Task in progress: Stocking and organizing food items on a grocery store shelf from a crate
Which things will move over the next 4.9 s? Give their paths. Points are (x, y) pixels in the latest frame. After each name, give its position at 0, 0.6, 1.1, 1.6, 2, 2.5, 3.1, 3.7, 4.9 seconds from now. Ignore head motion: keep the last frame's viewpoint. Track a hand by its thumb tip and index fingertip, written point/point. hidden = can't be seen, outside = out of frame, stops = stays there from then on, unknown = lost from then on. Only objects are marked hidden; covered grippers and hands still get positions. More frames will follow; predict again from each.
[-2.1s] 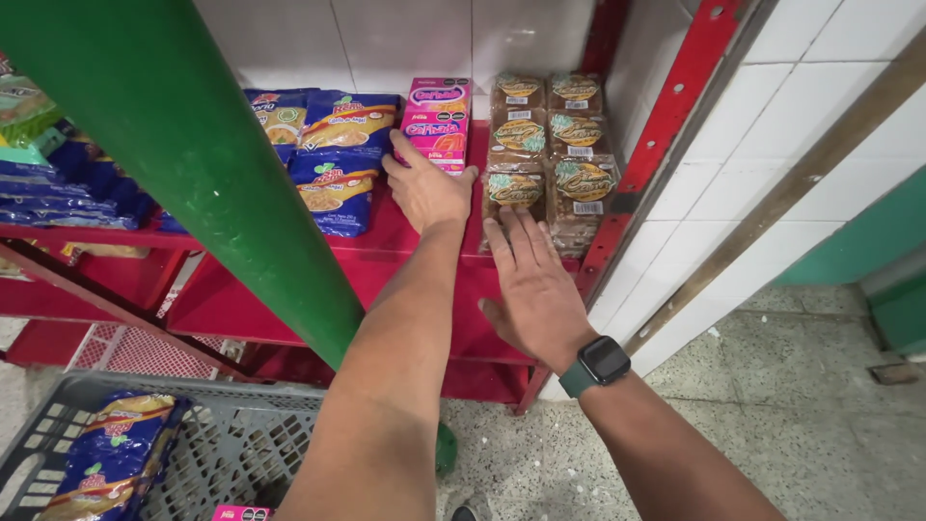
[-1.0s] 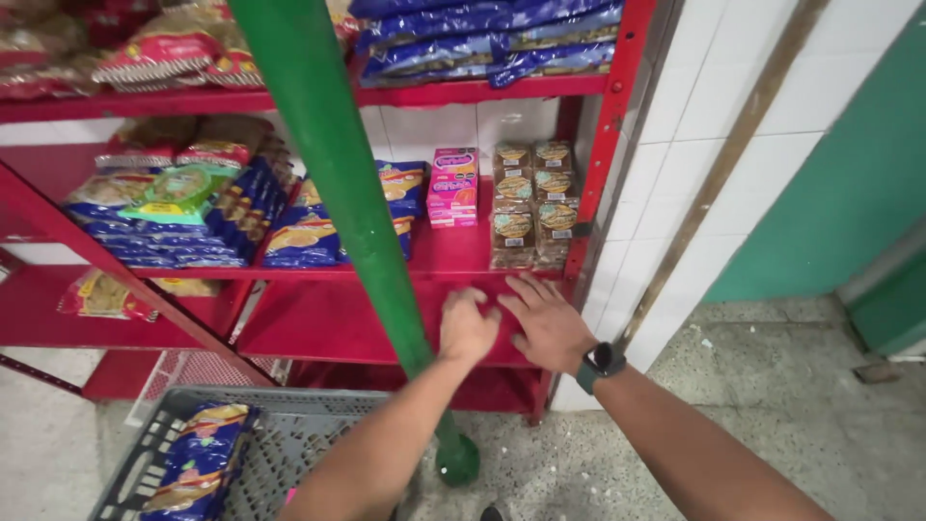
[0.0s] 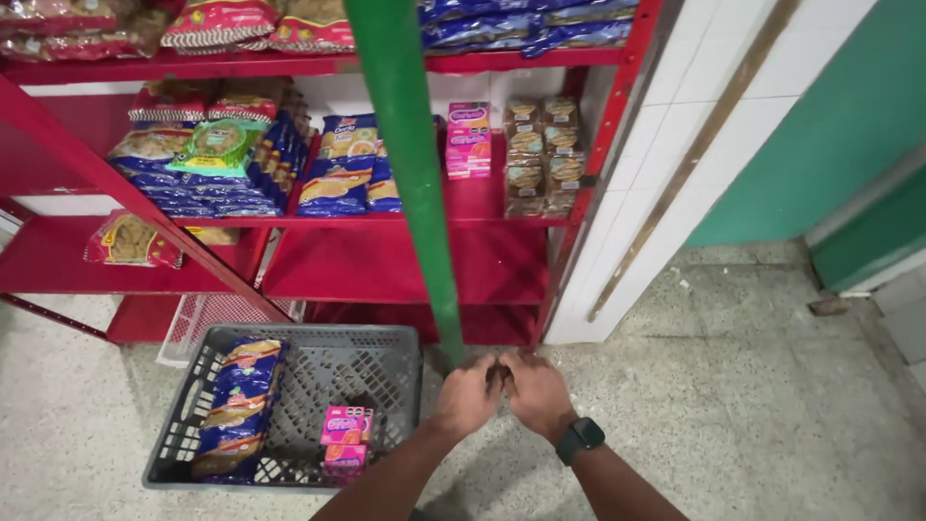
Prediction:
stack of pink gelatin boxes: (346, 427) (346, 427) (346, 427) (343, 426) (343, 421) (346, 420) (339, 405) (329, 401) (361, 430)
left hand: (498, 374)/(494, 373) (344, 382)/(347, 390) (304, 429)/(306, 421) (324, 420)/(328, 431) (335, 416)/(343, 425) (336, 419)/(337, 422) (331, 404)/(327, 386) (317, 418)/(315, 383) (340, 480)/(340, 401)
right hand: (508, 374)/(505, 371) (402, 392)/(397, 389) (364, 434)/(367, 421) (354, 422)/(350, 435) (332, 398)/(321, 408) (343, 418)/(338, 413) (348, 398)/(343, 402) (328, 394)/(341, 384) (371, 424)/(371, 418)

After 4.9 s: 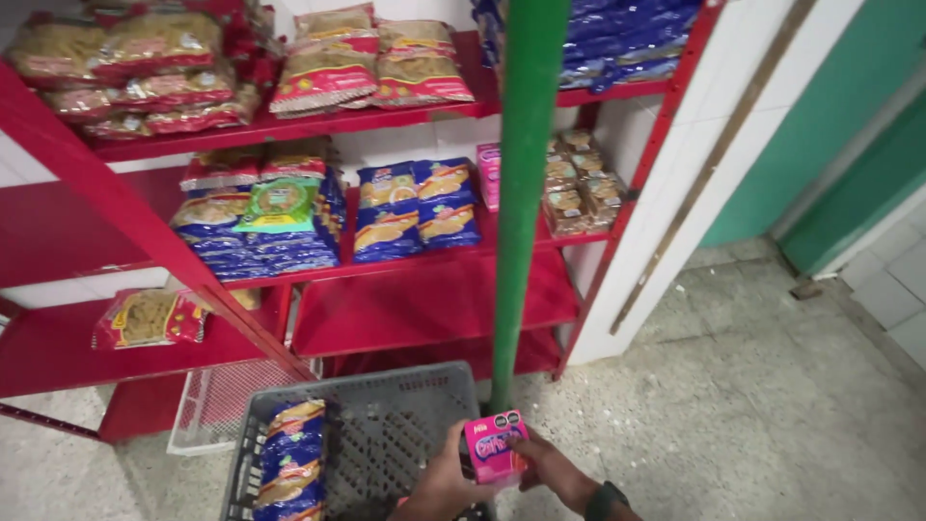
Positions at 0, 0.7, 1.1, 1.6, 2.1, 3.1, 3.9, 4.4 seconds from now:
stack of pink gelatin boxes: (496, 446) (613, 394) (641, 355) (618, 291) (555, 228) (522, 202) stops
left hand: (509, 488)/(473, 421) (641, 430)/(590, 363) (667, 381)/(591, 350) (626, 302)/(578, 306) (559, 239)/(533, 253) (523, 212)/(492, 227) (514, 209)/(490, 214) (514, 209)/(491, 213)
right hand: (510, 436)/(500, 434) (623, 384)/(612, 375) (659, 345)/(648, 342) (637, 276)/(626, 273) (573, 223)/(569, 217) (543, 203)/(543, 203) (545, 200)/(543, 198) (534, 199)/(538, 194)

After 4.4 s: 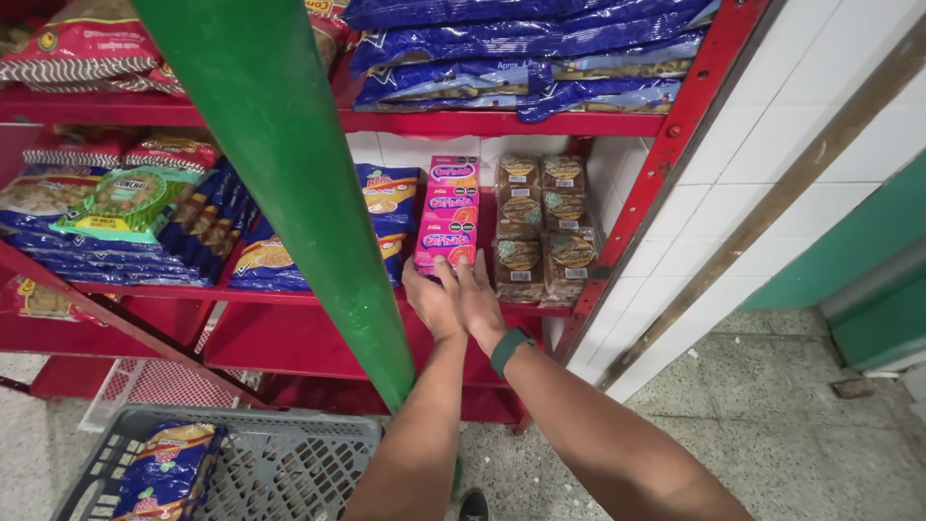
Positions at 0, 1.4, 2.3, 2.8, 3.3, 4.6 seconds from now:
left hand: (439, 258)/(411, 256) (475, 335)/(478, 325) outside outside/(376, 517) outside unknown
right hand: (455, 254)/(475, 243) (482, 301)/(484, 288) (446, 513)/(438, 493) outside/(343, 516) outside outside

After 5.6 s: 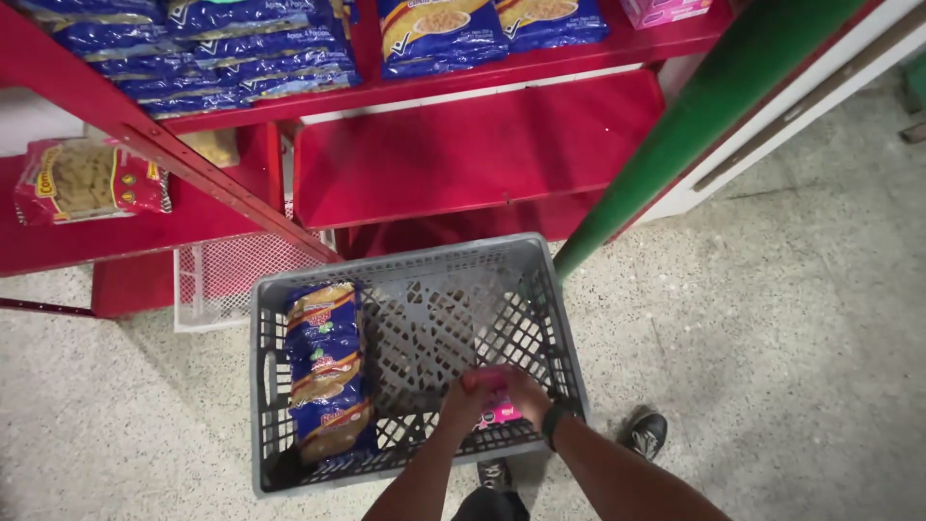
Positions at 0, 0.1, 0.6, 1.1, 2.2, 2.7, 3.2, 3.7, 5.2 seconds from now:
stack of pink gelatin boxes: (495, 398) (494, 394) (495, 371) (513, 381) (802, 399) outside outside outside outside
single pink gelatin box: (495, 395) (494, 391) (495, 366) (514, 375) (800, 390) outside outside outside outside
left hand: (485, 384)/(490, 381) (486, 378)/(479, 378) (492, 355)/(466, 350) (507, 361)/(489, 349) (769, 369)/(734, 350) outside outside outside outside
right hand: (505, 364)/(483, 375) (504, 360)/(481, 371) (517, 346)/(505, 352) (544, 357)/(539, 336) (885, 483)/(843, 319) outside outside outside outside

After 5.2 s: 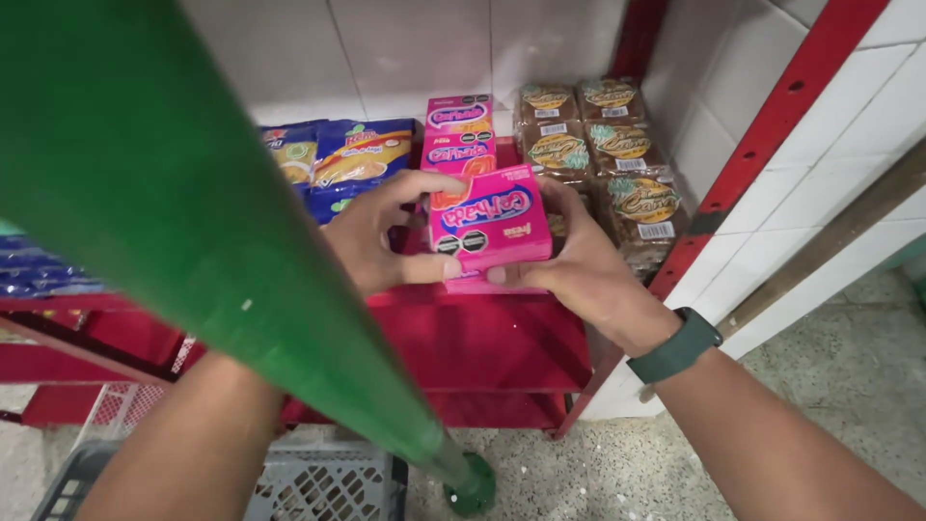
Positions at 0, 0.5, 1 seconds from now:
stack of pink gelatin boxes: (492, 239) (513, 218) (512, 215)
single pink gelatin box: (488, 217) (464, 116) (458, 107)
left hand: (460, 279)/(463, 190) (454, 134)/(440, 103) (442, 132)/(447, 105)
right hand: (479, 283)/(522, 181) (506, 242)/(553, 166) (515, 243)/(549, 167)

